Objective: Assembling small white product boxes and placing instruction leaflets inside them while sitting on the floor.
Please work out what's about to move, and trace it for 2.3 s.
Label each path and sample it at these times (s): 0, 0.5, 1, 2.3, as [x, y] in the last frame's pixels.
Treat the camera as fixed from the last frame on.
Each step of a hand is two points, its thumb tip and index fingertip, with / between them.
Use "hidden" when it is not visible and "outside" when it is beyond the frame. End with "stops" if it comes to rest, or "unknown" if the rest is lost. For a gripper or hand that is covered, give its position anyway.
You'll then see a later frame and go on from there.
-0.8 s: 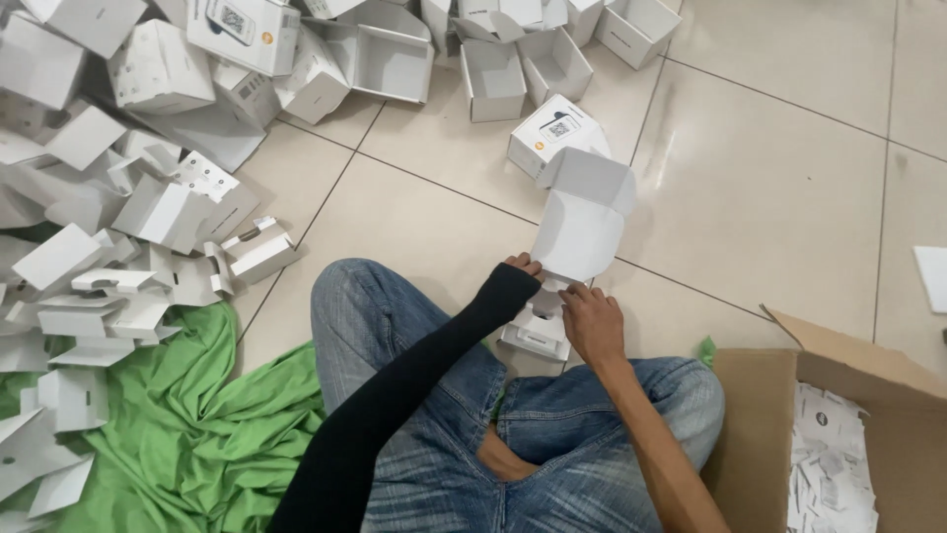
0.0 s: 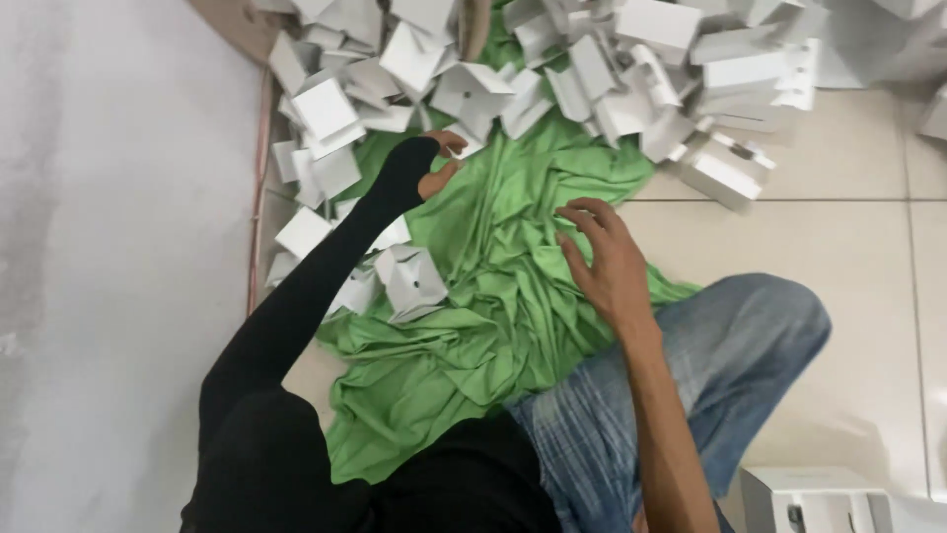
white folded cardboard insert: [410, 275] [437, 304] [581, 235] outside
white folded cardboard insert: hidden [445, 346] [488, 261] [488, 261]
left hand: [455, 167]/[460, 144] [467, 267]/[470, 273] [526, 202]/[540, 198] outside
right hand: [564, 236]/[564, 209] [452, 309]/[453, 254] [617, 247]/[615, 233] outside

